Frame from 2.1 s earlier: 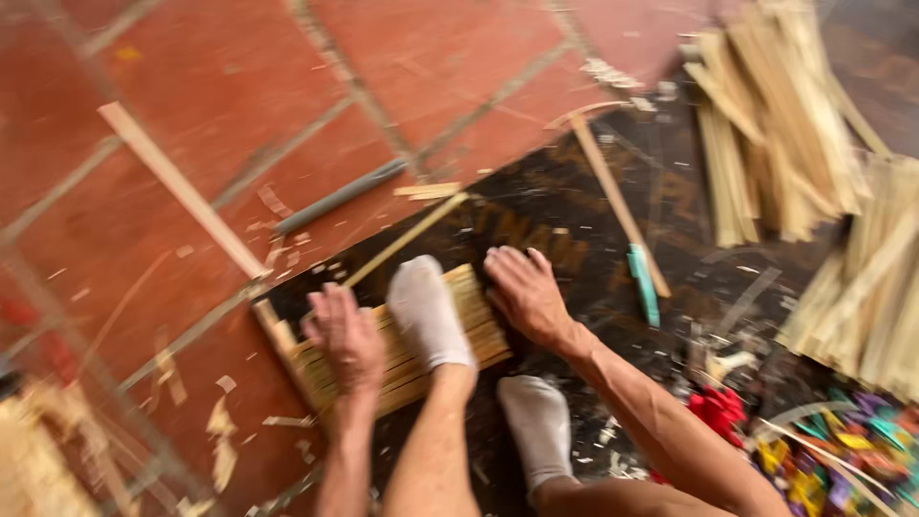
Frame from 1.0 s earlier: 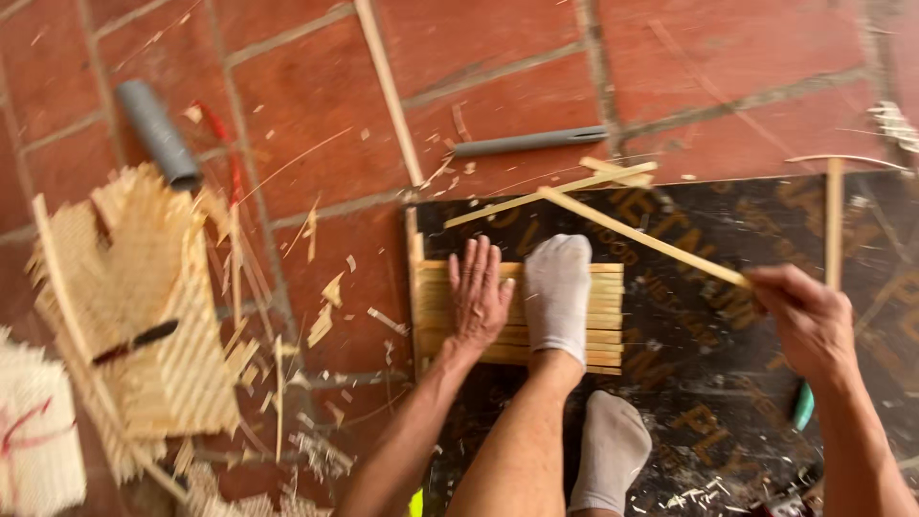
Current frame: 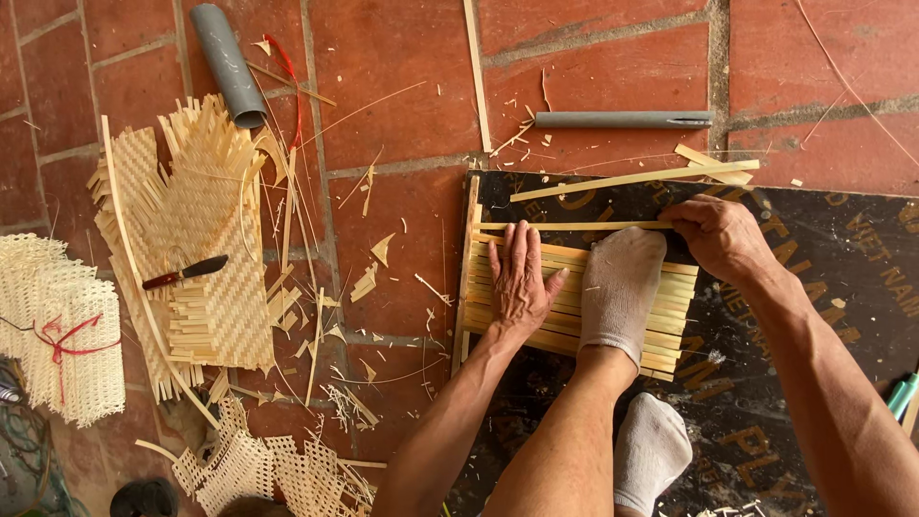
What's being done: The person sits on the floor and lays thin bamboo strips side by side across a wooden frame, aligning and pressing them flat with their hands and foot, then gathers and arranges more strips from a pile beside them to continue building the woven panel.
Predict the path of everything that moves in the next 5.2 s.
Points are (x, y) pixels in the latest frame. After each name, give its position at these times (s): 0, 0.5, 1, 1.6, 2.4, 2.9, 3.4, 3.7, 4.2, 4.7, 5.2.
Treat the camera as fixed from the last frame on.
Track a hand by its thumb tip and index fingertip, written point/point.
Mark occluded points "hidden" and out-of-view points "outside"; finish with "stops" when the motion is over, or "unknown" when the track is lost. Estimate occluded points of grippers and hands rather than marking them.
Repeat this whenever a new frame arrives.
thin bamboo strip: (582, 225) (581, 244) (562, 258) (562, 258) (562, 258) (562, 258) hidden hidden hidden hidden hidden
thin bamboo strip: hidden hidden hidden hidden (567, 220) (569, 227) (573, 249) (570, 255) (569, 261) hidden hidden
left hand: (565, 272)/(530, 229) (559, 277)/(522, 238) (550, 283)/(513, 248) (548, 289)/(517, 254) (542, 261)/(502, 229) (536, 266)/(500, 228) (542, 274)/(512, 234) (539, 277)/(514, 240) (534, 280)/(516, 249) (552, 265)/(526, 229) (542, 261)/(517, 222)
right hand: (674, 221)/(664, 213) (696, 247)/(696, 239) (765, 298)/(770, 291) outside (642, 219)/(643, 214) (669, 229)/(674, 223) (673, 264)/(673, 259) (671, 277)/(676, 268) outside (663, 239)/(657, 229) (632, 226)/(625, 218)

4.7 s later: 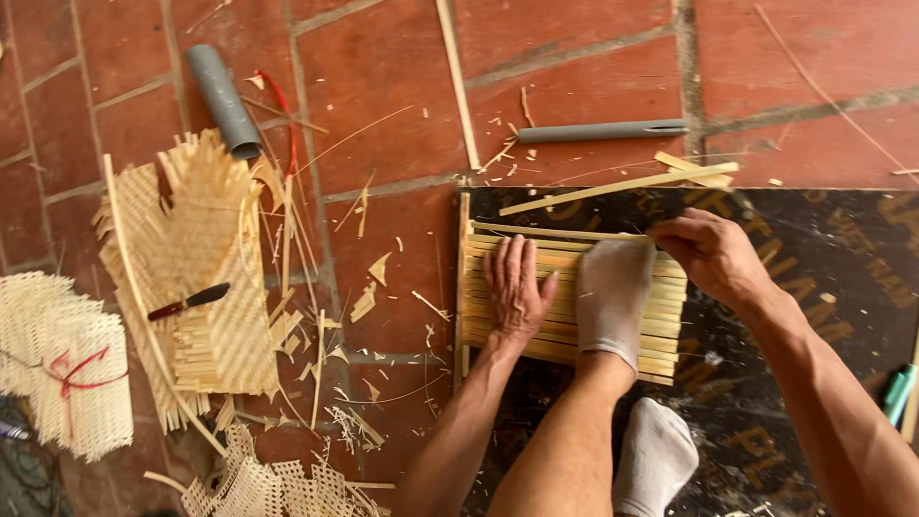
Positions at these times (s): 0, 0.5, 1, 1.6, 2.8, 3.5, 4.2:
long loose bamboo strip: (619, 187) (619, 187) (619, 187) (596, 190) (570, 218) (573, 243) (547, 250)
bamboo straightedge stick: outside outside outside outside outside outside (916, 337)
left hand: (556, 273)/(529, 240) (546, 270)/(520, 234) (548, 277)/(524, 238) (558, 268)/(532, 235) (547, 260)/(516, 225) (558, 277)/(521, 239) (649, 312)/(647, 281)
right hand: (662, 243)/(656, 234) (632, 232)/(624, 224) (664, 257)/(663, 248) (666, 197)/(668, 185) (605, 215)/(599, 208) (681, 253)/(686, 249) outside

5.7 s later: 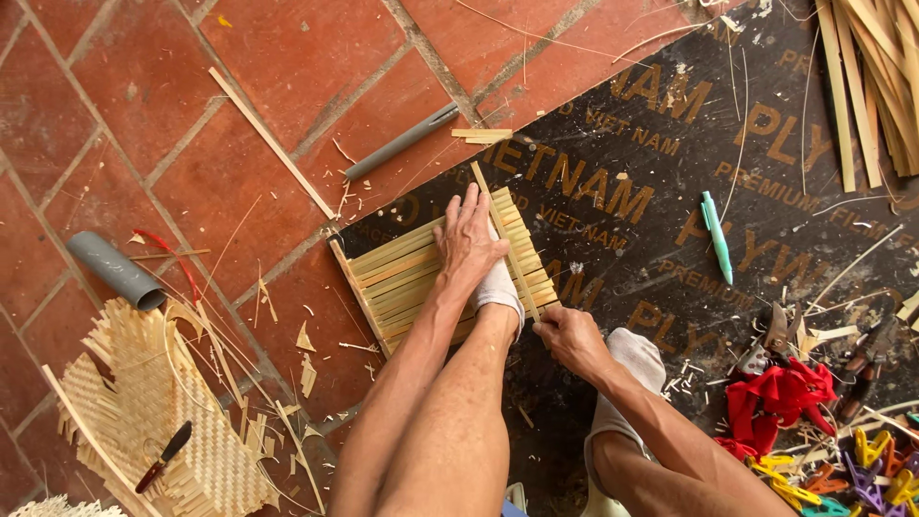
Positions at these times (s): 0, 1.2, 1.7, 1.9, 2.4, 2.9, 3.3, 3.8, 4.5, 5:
bamboo straightedge stick: (507, 244) (507, 251) (507, 253) (507, 253) (493, 242) (495, 231) (495, 230) (492, 227) stops
teal pen: (717, 237) (717, 237) (717, 237) (717, 237) (717, 237) (702, 237) (645, 228) (515, 215) (516, 223) (551, 300)
left hand: (502, 245)/(484, 192) (507, 270)/(479, 193) (508, 269)/(477, 197) (512, 275)/(475, 196) (510, 274)/(470, 191) (507, 260)/(469, 178) (504, 261)/(468, 180) (485, 231)/(466, 175) (484, 218)/(461, 168) (482, 241)/(460, 180)
right hand: (536, 327)/(540, 329) (546, 339)/(557, 339) (546, 338)/(559, 339) (546, 340)/(557, 341) (535, 327)/(538, 319) (673, 226)/(702, 222) (632, 209)/(626, 211) (495, 217)/(496, 199) (501, 226)/(501, 216) (530, 294)/(535, 291)

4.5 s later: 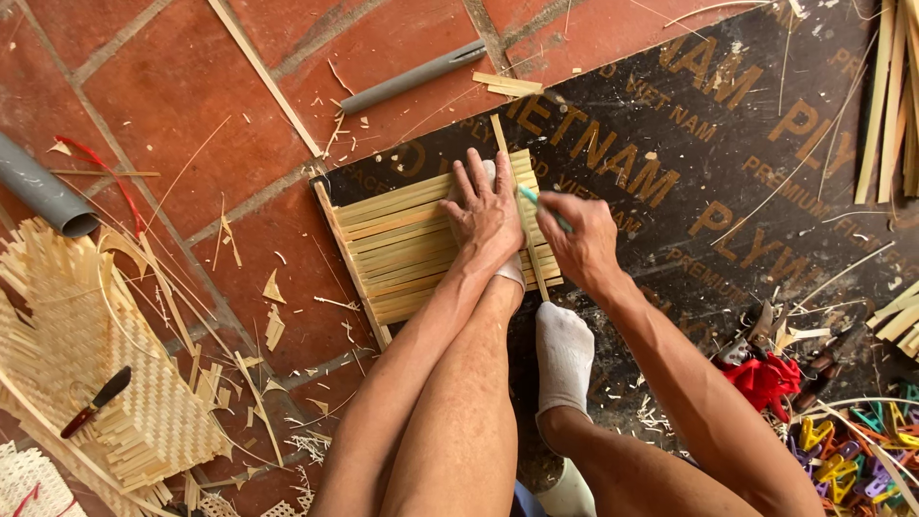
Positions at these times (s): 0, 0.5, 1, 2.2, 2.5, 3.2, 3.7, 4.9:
bamboo straightedge stick: (521, 210) (519, 211) (520, 208) (746, 126) (735, 154) stops
teal pen: (546, 208) (571, 293) (535, 137) (672, 253) (702, 278) stops
bunch of bamboo strips: (435, 241) (435, 241) (435, 241) (435, 241) (435, 241) (435, 241) (445, 249) (462, 252)
left hand: (514, 198)/(501, 140) (509, 223)/(495, 152) (505, 208)/(495, 144) (441, 361)/(406, 331) (441, 355)/(411, 326) (460, 205)/(463, 210) (433, 352)/(406, 325) (428, 367)/(400, 345)
right hand: (542, 213)/(541, 202) (560, 288)/(562, 285) (529, 124)/(529, 133) (705, 233)/(746, 228) (589, 198)/(586, 189) (482, 196)/(469, 159) (482, 223)/(464, 178) (492, 289)/(500, 276)

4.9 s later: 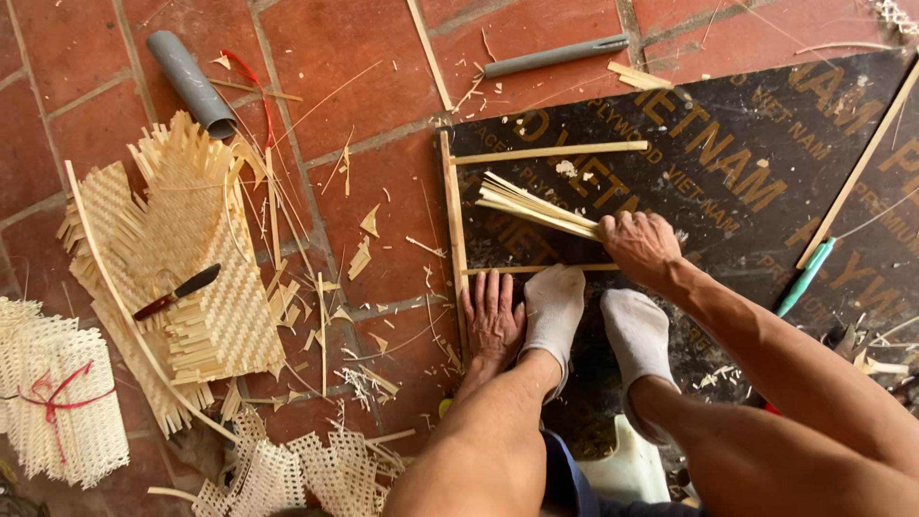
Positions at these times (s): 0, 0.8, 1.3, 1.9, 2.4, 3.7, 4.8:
bunch of bamboo strips: (563, 217) outside hidden hidden hidden hidden hidden
left hand: (522, 303)/(508, 272) (537, 310)/(518, 282) (560, 317)/(541, 285) (540, 298)/(529, 267) (526, 301)/(513, 270) (527, 273)/(508, 244) (532, 289)/(512, 257)
right hand: (608, 237)/(617, 228) outside outside (684, 266)/(679, 253) (838, 217)/(819, 209) (616, 223)/(618, 221) (917, 181)/(915, 183)

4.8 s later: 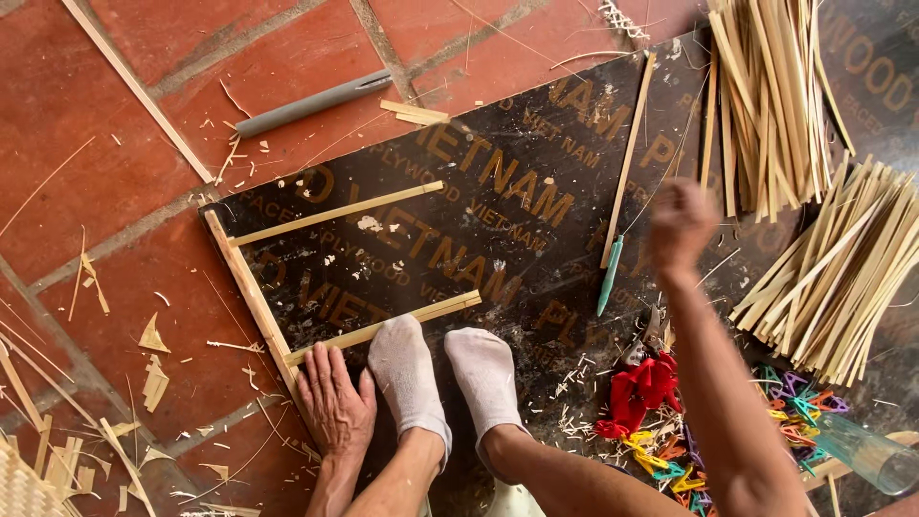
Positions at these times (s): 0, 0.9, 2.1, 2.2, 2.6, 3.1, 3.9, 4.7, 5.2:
thin bamboo strip: hidden (381, 297) (370, 333) (375, 329) (386, 319) (386, 319) hidden hidden hidden
thin bamboo strip: hidden hidden hidden hidden hidden hidden (385, 289) (379, 309) (377, 315)
left hand: (365, 372)/(331, 347) (355, 348)/(318, 327) (361, 367)/(337, 342) (361, 366)/(337, 340) (371, 362)/(339, 335) (373, 356)/(342, 328) (370, 333)/(330, 313) (377, 344)/(346, 318) (374, 352)/(345, 326)
right hand: (657, 190)/(656, 191) (440, 277)/(434, 273) (447, 308)/(450, 306) (464, 298)/(459, 295) (761, 169)/(759, 192) (747, 190)/(745, 197) (428, 269)/(421, 267) (446, 288)/(448, 283) (640, 192)/(639, 197)

